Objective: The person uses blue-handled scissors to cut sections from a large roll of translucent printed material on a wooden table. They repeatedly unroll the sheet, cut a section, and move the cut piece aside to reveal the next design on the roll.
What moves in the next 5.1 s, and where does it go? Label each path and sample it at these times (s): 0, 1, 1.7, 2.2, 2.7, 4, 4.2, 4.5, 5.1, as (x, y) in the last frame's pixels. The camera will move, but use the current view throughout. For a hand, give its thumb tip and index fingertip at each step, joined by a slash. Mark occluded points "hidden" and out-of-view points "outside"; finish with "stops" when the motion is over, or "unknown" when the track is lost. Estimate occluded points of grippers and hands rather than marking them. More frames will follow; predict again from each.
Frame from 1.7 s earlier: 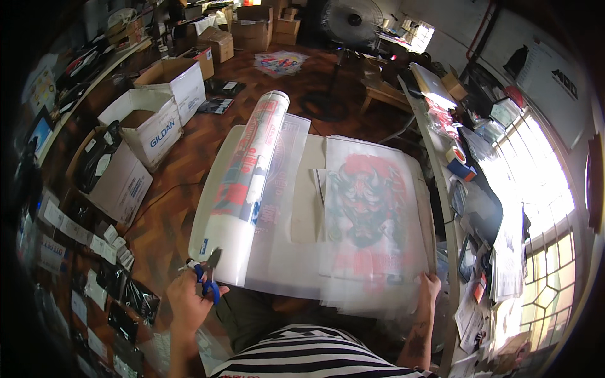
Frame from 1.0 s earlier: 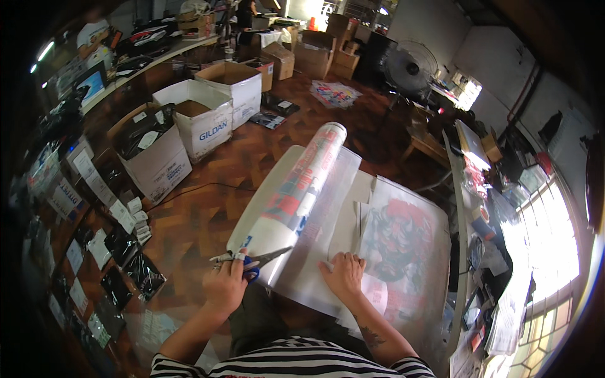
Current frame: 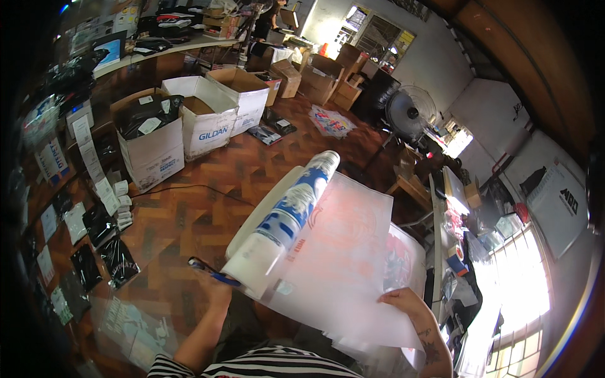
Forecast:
blue-handled scissors: (219, 276) (232, 348) (290, 345) (283, 348) (307, 342) (349, 314) (351, 315) (350, 315) (338, 297)
roll of translucent printed film: (289, 215) (271, 209) stops
film sheet with red daruma print: (345, 246) (348, 256) (348, 256) (348, 256) (350, 255) (358, 250) (358, 250) (359, 252) (355, 247)
left hand: (226, 268)/(206, 261) (234, 360)/(225, 355) (295, 357)/(284, 361) (284, 363)/(278, 361) (310, 352)/(305, 356) (364, 316)/(365, 319) (366, 317)/(364, 316) (366, 320)/(361, 317) (349, 297)/(349, 300)
right hand: (381, 300)/(378, 302) (308, 335)/(315, 315) (328, 334)/(329, 328) (330, 334)/(331, 331) (325, 336)/(328, 331) (372, 338)/(373, 329) (383, 299)/(388, 302) stops

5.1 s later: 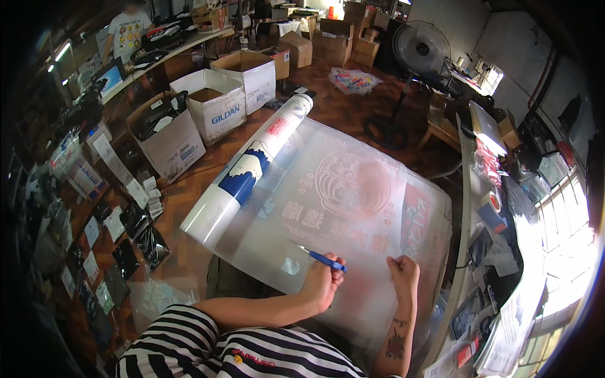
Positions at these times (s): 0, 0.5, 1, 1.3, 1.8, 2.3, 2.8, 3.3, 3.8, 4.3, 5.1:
blue-handled scissors: (320, 257) (273, 259) (276, 256) (267, 258) (269, 224) (289, 178) (313, 141) (278, 123) (185, 181) (195, 230) (215, 239)
roll of translucent printed film: (251, 165) (251, 165) (251, 165) (251, 165) (251, 165) (251, 165) (251, 165) (251, 165) (251, 165) (254, 171) (270, 173)
film sheet with red daruma print: (350, 198) (348, 202) (345, 205) (345, 205) (345, 205) (345, 205) (345, 205) (343, 205) (370, 233) (363, 223) (363, 223)
left hand: (334, 257)/(335, 261) (282, 266)/(284, 269) (283, 265)/(288, 267) (274, 267)/(275, 269) (272, 233)/(271, 238) (295, 182)/(292, 189) (318, 144)/(316, 150) (285, 126)/(287, 127) (188, 195)/(191, 185) (195, 253)/(191, 217) (207, 245)/(208, 229)
right hand: (388, 259)/(392, 269) (386, 263)/(394, 266) (293, 252)/(299, 229) (289, 247)/(287, 229) (289, 248)/(286, 231) (287, 251)/(284, 234) (285, 258)/(282, 238) (365, 247)/(393, 243) (422, 276)/(424, 285) (396, 256)/(403, 253) (287, 193)/(295, 201)

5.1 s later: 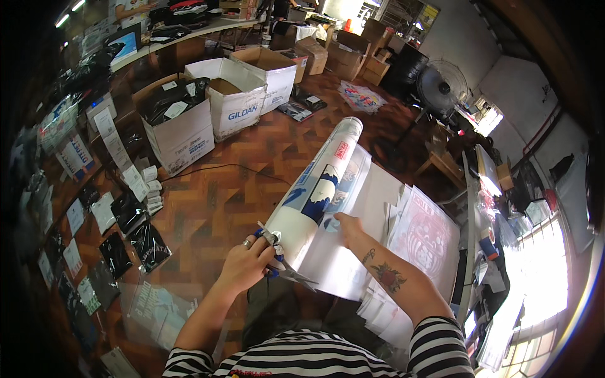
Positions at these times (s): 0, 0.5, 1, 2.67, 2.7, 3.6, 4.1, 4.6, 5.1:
blue-handled scissors: (278, 262) (248, 256) (253, 257) (297, 330) (300, 330) (350, 297) (366, 267) (386, 227) (406, 166)
roll of translucent printed film: (316, 192) (303, 192) (311, 201) (304, 183) stops
film sheet with framed wave print: hidden (391, 196) (413, 241) (416, 260) (416, 260) (416, 260) (420, 257) (422, 252) (426, 243)
left hand: (265, 266)/(272, 252) (263, 247)/(241, 239) (258, 256)/(256, 248) (295, 343)/(287, 341) (299, 342)/(292, 341) (354, 306)/(348, 312) (371, 273)/(366, 279) (392, 232)/(386, 237) (409, 170)/(406, 174)
right hand: (336, 215)/(339, 222) (429, 216)/(425, 217) (436, 277)/(433, 280) (353, 315)/(353, 303) (354, 315)/(353, 304) (343, 323)/(344, 314) (346, 321)/(346, 314) (349, 319)/(349, 313) (352, 324)/(352, 310)

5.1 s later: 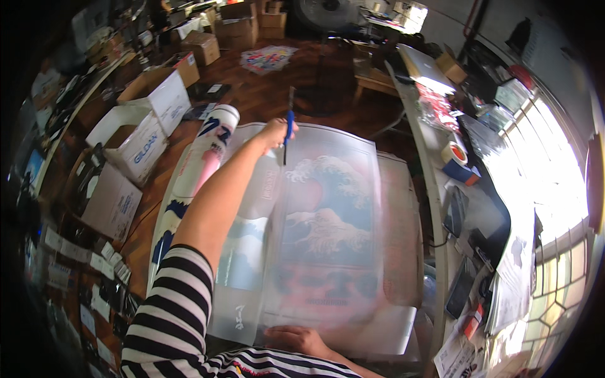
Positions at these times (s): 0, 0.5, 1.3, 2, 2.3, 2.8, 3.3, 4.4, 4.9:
blue-handled scissors: (289, 123) (243, 196) (176, 311) (162, 300) (168, 299) (221, 363) (231, 364) (252, 275) (274, 175)
roll of translucent printed film: (189, 189) (189, 189) (207, 211) (192, 218) (195, 215) (191, 223) stops
film sheet with framed wave print: (329, 232) (342, 247) (332, 248) (332, 248) hidden hidden hidden hidden hidden
film sheet with blue wave print: hidden hidden (245, 230) (272, 209) (346, 222) (324, 248) (324, 248) (324, 248) (325, 242)
film sheet with wave and lettering: hidden hidden hidden hidden (259, 217) (235, 242) stops
left hand: (295, 126)/(296, 132) (241, 212)/(242, 207) (174, 321)/(165, 298) (171, 304)/(154, 293) (168, 302)/(154, 292) outside/(213, 373) outside/(232, 375) (259, 283)/(259, 287) (281, 178)/(279, 186)
right hand: (276, 349)/(269, 335) (397, 314)/(409, 312) (263, 279)/(275, 280) (330, 217)/(332, 221) (400, 264)/(403, 271) (268, 344)/(260, 325) (264, 339)/(256, 326) (266, 339)/(262, 330) (265, 335)/(261, 330)

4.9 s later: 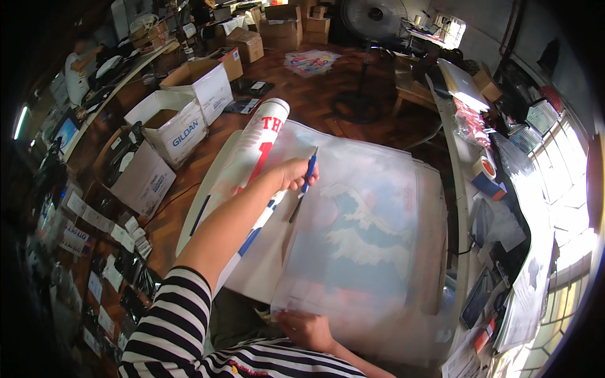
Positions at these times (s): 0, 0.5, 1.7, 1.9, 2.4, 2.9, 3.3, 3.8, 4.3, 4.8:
blue-handled scissors: (311, 167) (312, 110) (199, 288) (206, 289) (194, 287) (193, 289) (187, 282) (175, 280) (188, 291) (232, 330)
roll of translucent printed film: (251, 170) (251, 170) (233, 193) (237, 195) (239, 195) (242, 196) (246, 194) (243, 198) (246, 194) (246, 194)
film sheet with blue wave print: (354, 234) (356, 235) (352, 235) (355, 238) (363, 234) (364, 243) (373, 239) (373, 239) hidden hidden
film sheet with wave and lettering: (267, 226) (267, 226) (267, 226) (267, 226) (267, 226) (267, 226) (276, 227) (313, 207) (347, 229) (345, 234)
left hand: (317, 171)/(314, 178) (319, 115)/(317, 122) (193, 291)/(188, 270) (199, 290)/(195, 273) (197, 288)/(189, 274) (193, 288)/(187, 276) (193, 286)/(189, 276) (189, 278)/(173, 271) (195, 295)/(180, 285) (236, 343)/(230, 343)
right hand: (282, 322)/(279, 317) (372, 288)/(391, 275) (283, 243)/(309, 235) (322, 250)/(355, 234) (396, 271)/(415, 270) (385, 255)/(394, 247) (282, 216)/(291, 226) (363, 182)/(367, 196) (361, 262)/(382, 240) (267, 317)/(262, 300)

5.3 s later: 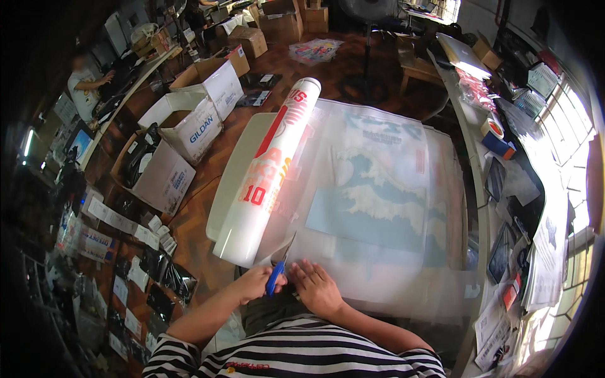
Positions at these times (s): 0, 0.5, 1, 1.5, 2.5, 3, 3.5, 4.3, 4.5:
blue-handled scissors: (279, 268) (298, 201) (322, 126) (313, 90) (249, 248) (246, 249) (208, 257) (268, 318) (260, 322)
roll of translucent printed film: (268, 170) (268, 170) (268, 170) (268, 170) (281, 164) (276, 167) (245, 176) (240, 180) (240, 180)
film sheet with wave and lettering: (367, 206) (367, 206) (367, 206) (367, 198) (375, 251) stops
left hand: (282, 279)/(283, 284) (305, 202)/(303, 210) (329, 127)/(326, 135) (320, 99)/(318, 103) (242, 257)/(239, 237) (252, 256)/(237, 243) (216, 248)/(202, 243) (268, 338)/(277, 328) (261, 343)/(272, 328)
right hand: (300, 288)/(295, 270) (299, 286)/(293, 273) (302, 280)/(296, 276) (408, 255)/(429, 241) (324, 209)/(331, 204) (309, 157)/(312, 165) (426, 216)/(430, 224) (304, 293)/(296, 275) (294, 291)/(287, 275)

